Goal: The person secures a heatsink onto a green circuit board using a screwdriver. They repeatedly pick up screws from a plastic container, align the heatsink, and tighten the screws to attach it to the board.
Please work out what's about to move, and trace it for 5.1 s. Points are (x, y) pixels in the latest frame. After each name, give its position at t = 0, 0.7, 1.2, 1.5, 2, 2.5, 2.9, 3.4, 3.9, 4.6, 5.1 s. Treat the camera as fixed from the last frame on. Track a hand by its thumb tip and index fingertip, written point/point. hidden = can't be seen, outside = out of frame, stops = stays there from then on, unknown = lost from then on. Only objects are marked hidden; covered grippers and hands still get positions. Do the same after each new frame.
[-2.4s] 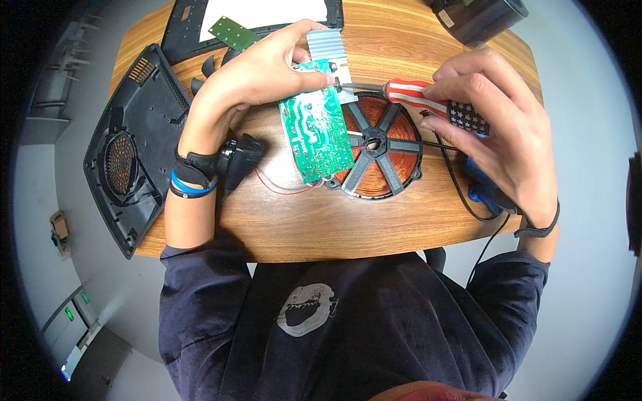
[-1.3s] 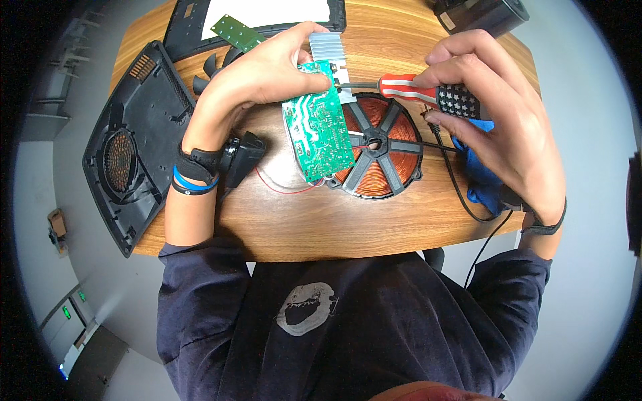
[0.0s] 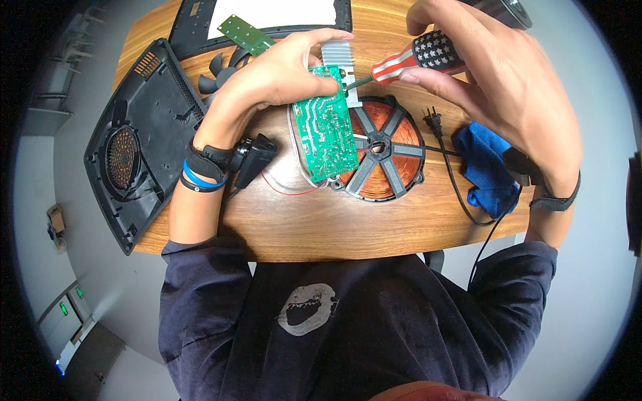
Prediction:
right hand: (426, 86)/(444, 40) (430, 82)/(443, 40) (417, 73)/(440, 29) (426, 77)/(448, 38) (437, 87)/(466, 53) (431, 82)/(446, 44) (432, 75)/(442, 36) (424, 84)/(454, 48) (428, 82)/(451, 44) (442, 73)/(448, 41) (431, 86)/(450, 52)

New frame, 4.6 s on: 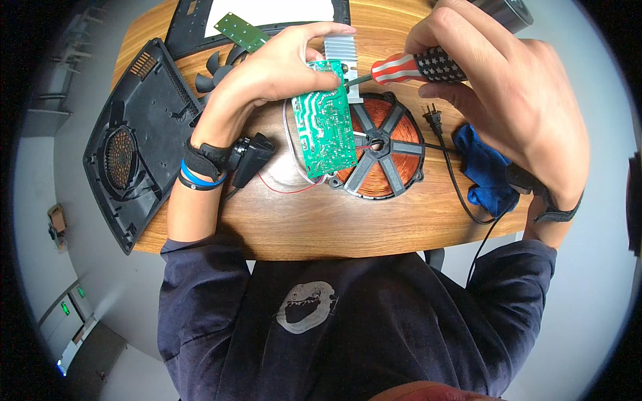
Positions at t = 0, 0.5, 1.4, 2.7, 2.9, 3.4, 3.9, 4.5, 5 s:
stars-and-stripes screwdriver: (407, 67) (408, 63) (410, 67) (414, 70) (417, 68) (419, 67) (428, 74) (428, 54) (427, 48)
right hand: (441, 69)/(447, 36) (430, 82)/(450, 47) (443, 75)/(449, 39) (430, 96)/(450, 54) (432, 93)/(448, 49) (447, 87)/(460, 52) (455, 95)/(454, 62) (442, 79)/(446, 24) (445, 66)/(447, 22)

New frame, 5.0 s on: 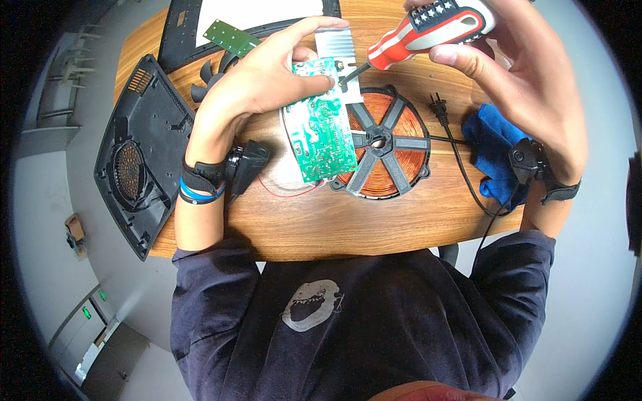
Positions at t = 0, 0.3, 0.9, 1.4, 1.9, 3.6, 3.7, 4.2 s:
green circuit board with silver heatsink: (316, 113) (314, 111) (318, 119) (316, 114) (317, 105) stops
stars-and-stripes screwdriver: (411, 35) (438, 20) (457, 39) (406, 57) (405, 38) (447, 26) (454, 40) (426, 59)
left hand: (323, 85)/(343, 28) (330, 77)/(344, 26) (341, 68)/(328, 21) (327, 60)/(333, 32) (330, 51)/(335, 29) (334, 79)/(311, 50) (330, 79)/(312, 47) (337, 78)/(322, 46)
right hand: (434, 54)/(431, 3) (462, 35)/outside (489, 52)/(499, 32) (430, 75)/(420, 45) (403, 66)/(387, 58) (456, 47)/(460, 18) (476, 57)/(475, 31) (457, 74)/(435, 46)

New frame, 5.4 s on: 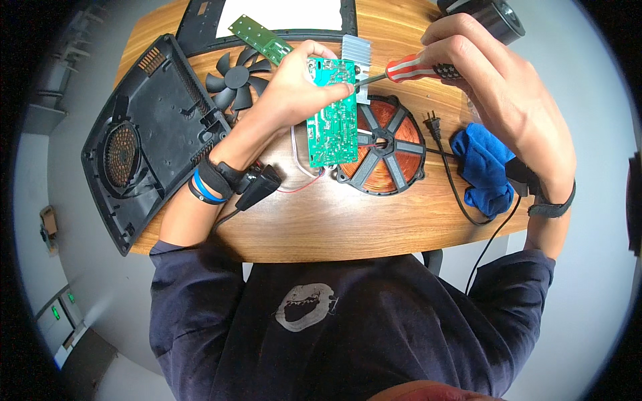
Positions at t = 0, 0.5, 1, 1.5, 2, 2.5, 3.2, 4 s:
stars-and-stripes screwdriver: (417, 66) (409, 70) (403, 62) (407, 57) (413, 63) (413, 64) (421, 53) (432, 61)
right hand: (453, 74)/(431, 54) (441, 78)/(444, 47) (428, 66)/(431, 40) (423, 70)/(432, 36) (435, 71)/(445, 41) (430, 68)/(456, 44) (436, 59)/(456, 33) (460, 71)/(467, 43)

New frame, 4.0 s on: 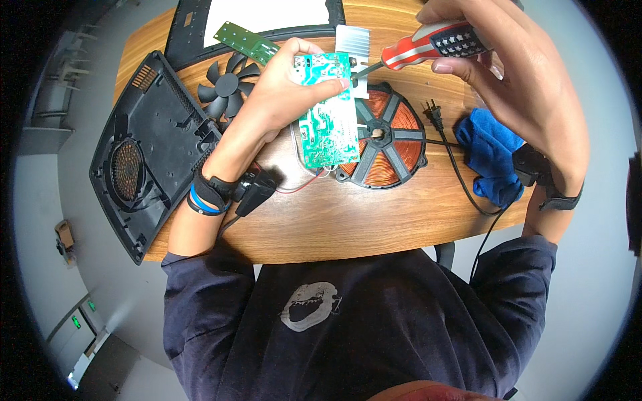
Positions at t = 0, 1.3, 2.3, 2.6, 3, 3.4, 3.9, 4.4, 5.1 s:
stars-and-stripes screwdriver: (418, 47) (446, 23) hidden hidden hidden hidden (390, 66) stops
right hand: (450, 54)/(453, 22) (455, 25)/(482, 8) (378, 82)/(374, 78) (373, 78)/(374, 79) (378, 78)/(375, 81) (372, 79)/(368, 82) (368, 76)/(366, 82) (454, 86)/(451, 77) (492, 105)/(493, 86)

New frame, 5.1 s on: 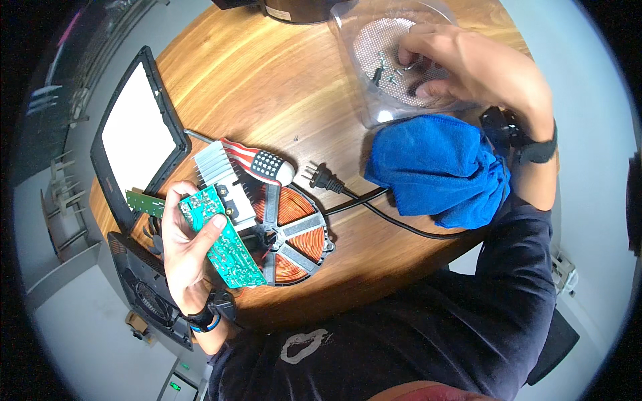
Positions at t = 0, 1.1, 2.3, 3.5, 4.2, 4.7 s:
green circuit board with silver heatsink: (222, 231) (220, 229) (221, 201) stops
stars-and-stripes screwdriver: (244, 157) (244, 157) (207, 140) (210, 203) (200, 209) (166, 236)
left hand: (224, 219)/(197, 192) (222, 215)/(195, 193) (212, 179)/(190, 167) (215, 179)/(190, 165) (212, 186)/(187, 171) (215, 180)/(190, 168)
right hand: (425, 82)/(411, 55) (419, 107)/(417, 84) (234, 136)/(219, 100) (225, 196)/(222, 152) (210, 197)/(202, 149) (181, 214)/(166, 202)

